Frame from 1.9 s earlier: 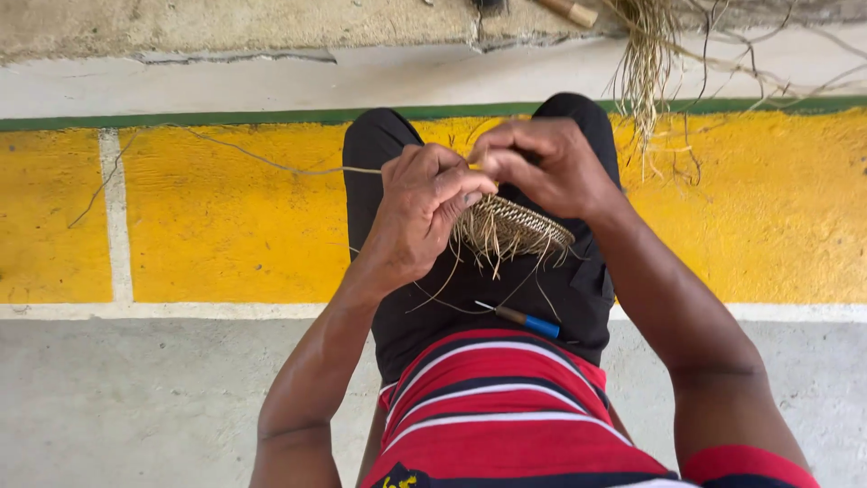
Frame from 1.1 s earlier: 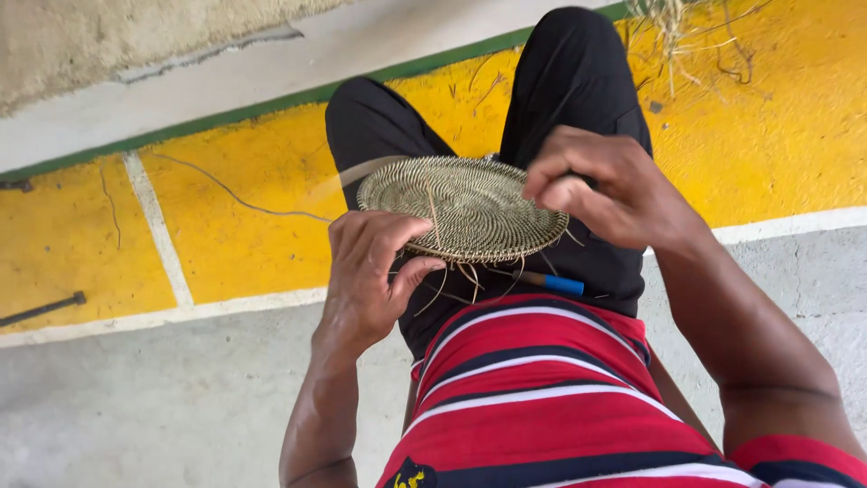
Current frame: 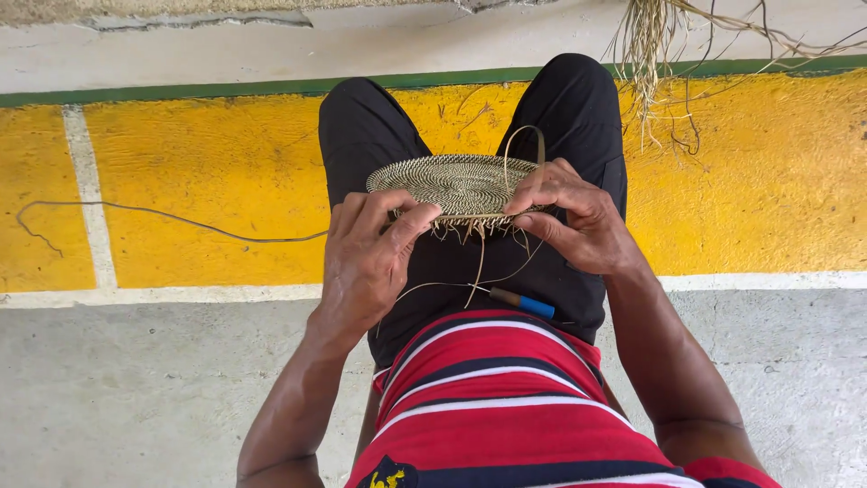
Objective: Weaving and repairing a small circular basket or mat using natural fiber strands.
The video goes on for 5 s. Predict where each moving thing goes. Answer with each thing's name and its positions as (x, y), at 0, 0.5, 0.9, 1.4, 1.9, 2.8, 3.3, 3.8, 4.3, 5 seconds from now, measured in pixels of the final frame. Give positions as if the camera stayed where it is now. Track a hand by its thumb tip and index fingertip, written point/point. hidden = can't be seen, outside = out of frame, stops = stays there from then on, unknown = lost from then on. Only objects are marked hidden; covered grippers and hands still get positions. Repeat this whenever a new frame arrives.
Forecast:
round woven fiber mat: (463, 188) (479, 175) (489, 180) (495, 163) (497, 146) (487, 147) (486, 148) (483, 149) (483, 146) (493, 143)
thin pale weaving strand: (522, 129) (506, 117) (530, 88) (504, 84) (560, 41) (537, 51) (547, 46) (574, 54) (577, 58) (532, 28)
left hand: (427, 230)/(438, 205) (481, 188)/(474, 168) (497, 199)/(494, 167) (502, 167)/(505, 138) (504, 135)/(524, 109) (497, 120)/(516, 97) (492, 112)/(516, 91) (489, 115)/(514, 91) (491, 113)/(514, 86) (492, 125)/(528, 101)
right hand: (515, 225)/(514, 212) (514, 192)/(525, 178) (533, 158)/(531, 144) (513, 123)/(517, 130) (554, 81)/(557, 102) (531, 92)/(534, 70) (601, 127)/(600, 109) (525, 124)/(537, 118) (524, 111)/(536, 109) (539, 26)/(539, 26)

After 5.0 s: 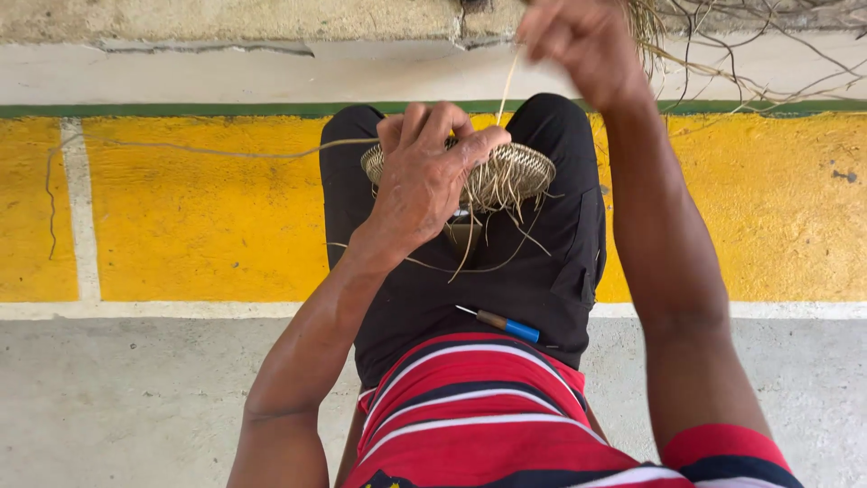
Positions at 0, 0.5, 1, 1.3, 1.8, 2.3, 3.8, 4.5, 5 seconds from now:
thin pale weaving strand: (509, 79) (497, 97) (517, 131) (507, 86) (520, 96) (505, 145) (502, 127) (499, 90) (490, 137)
left hand: (476, 159)/(507, 138) (486, 154)/(489, 133) (481, 147)/(483, 120) (478, 154)/(485, 124) (475, 155)/(484, 122) (475, 165)/(492, 130) (475, 148)/(478, 117) (472, 153)/(474, 115) (470, 158)/(481, 119)
right hand: (516, 77)/(515, 78) (496, 48)/(521, 80) (554, 108)/(545, 107) (505, 156)/(520, 127) (500, 145)/(513, 136) (503, 144)/(497, 134) (546, 116)/(516, 115) (488, 138)/(497, 126) (494, 150)/(486, 133)

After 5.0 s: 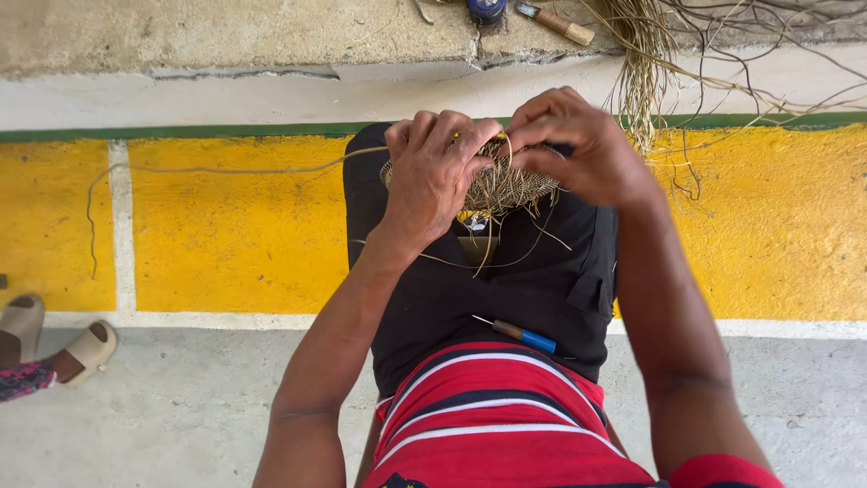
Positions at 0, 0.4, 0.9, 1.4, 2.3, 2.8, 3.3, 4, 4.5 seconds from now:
round woven fiber mat: (488, 180) (502, 174) (500, 175) (491, 170) (477, 173) (482, 182) (482, 184) (501, 165) (500, 168)
blue-handled awl: (522, 335) (522, 335) (522, 335) (522, 335) (522, 335) (522, 335) (522, 335) (552, 312) (518, 218)
thin pale weaving strand: (508, 144) (492, 126) (490, 116) (499, 108) (510, 124) (477, 121) (483, 121) (479, 119) (476, 135)
left hand: (489, 165)/(497, 126) (493, 169)/(502, 131) (499, 167)/(487, 137) (493, 161)/(484, 127) (488, 170)/(481, 133) (472, 159)/(467, 153) (478, 169)/(478, 149) (493, 178)/(488, 149) (492, 193)/(484, 169)
right hand: (512, 157)/(504, 140) (500, 109)/(490, 105) (480, 87)/(501, 100) (505, 80)/(503, 89) (501, 170)/(508, 137) (492, 178)/(503, 152) (501, 178)/(514, 148) (550, 324)/(544, 299) (522, 229)/(512, 193)

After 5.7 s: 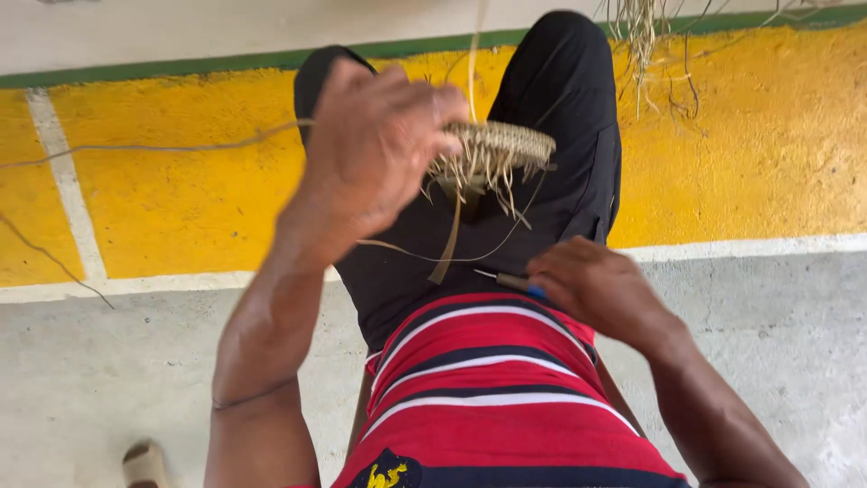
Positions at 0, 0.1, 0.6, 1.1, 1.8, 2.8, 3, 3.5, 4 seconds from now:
round woven fiber mat: (467, 145) (473, 156) (472, 145) (470, 130) (470, 135) (474, 136) (473, 138) (472, 138) (474, 128)
thin pale weaving strand: (473, 68) (487, 105) (529, 36) (549, 154) (548, 97) (536, 113) (546, 110) (542, 113) (525, 108)
left hand: (454, 141)/(462, 115) (471, 156)/(473, 132) (467, 135)/(477, 117) (464, 109)/(496, 89) (470, 115)/(499, 90) (477, 116)/(505, 90) (480, 113)/(505, 89) (481, 119)/(507, 92) (466, 126)/(503, 100)
right hand: (536, 277)/(536, 258) (559, 221)/(558, 209) (530, 66)/(526, 84) (591, 141)/(575, 138) (514, 121)/(527, 115) (501, 124)/(514, 117) (500, 126)/(513, 120) (509, 124)/(521, 122) (523, 105)/(522, 87)

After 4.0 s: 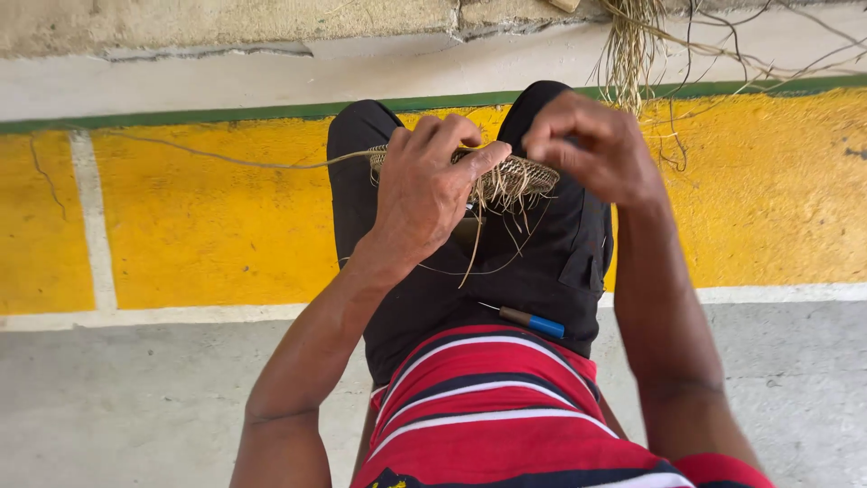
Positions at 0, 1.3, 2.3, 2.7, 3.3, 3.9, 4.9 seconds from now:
thin pale weaving strand: (524, 160) (485, 117) (526, 151) (517, 147) (497, 139) (504, 79) (523, 142)
left hand: (474, 175)/(506, 153) (482, 153)/(494, 135) (479, 155)/(496, 135) (479, 155)/(499, 132) (486, 158)/(507, 144) (488, 154)/(502, 140) (476, 155)/(501, 139)
right hand: (522, 158)/(522, 143) (473, 93)/(510, 120) (516, 168)/(529, 164) (505, 165)/(517, 159) (503, 129)/(499, 129) (547, 27)/(544, 43) (523, 161)/(512, 148)

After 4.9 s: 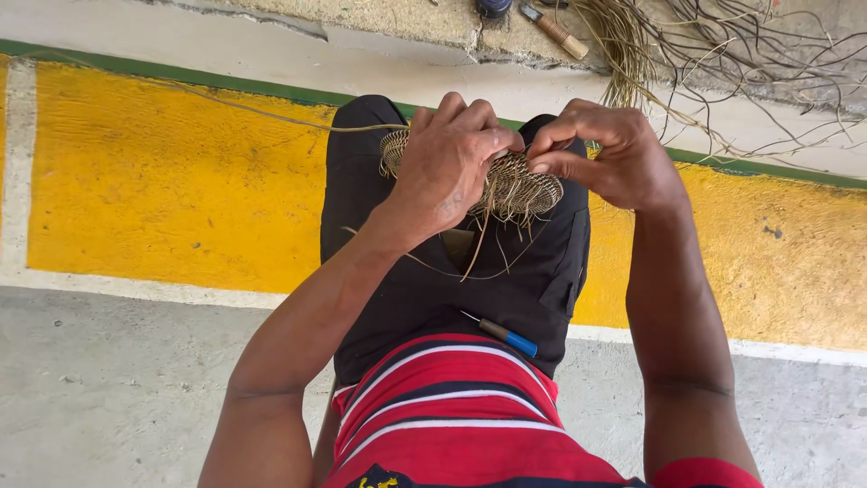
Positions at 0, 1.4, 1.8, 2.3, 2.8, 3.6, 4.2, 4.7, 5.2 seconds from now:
round woven fiber mat: (492, 179) (490, 185) (492, 187) (489, 187) (499, 187) (476, 204) (471, 209) (476, 216) (488, 203)
thin pale weaving strand: (542, 152) hidden (519, 170) (508, 160) (504, 150) (508, 196) (505, 200) (505, 205) hidden
left hand: (489, 158)/(517, 148) (510, 175)/(525, 142) (508, 187)/(528, 159) (503, 197)/(510, 153) (500, 202)/(504, 165) (449, 246)/(463, 213) (434, 234)/(433, 220) (454, 209)/(456, 205) (462, 217)/(473, 204)
right hand: (538, 169)/(531, 156) (524, 163)/(538, 159) (524, 166)/(506, 152) (522, 151)/(511, 147) (514, 116)/(538, 144) (522, 255)/(511, 232) (526, 256)/(501, 239) (532, 263)/(494, 244) (521, 234)/(516, 214)

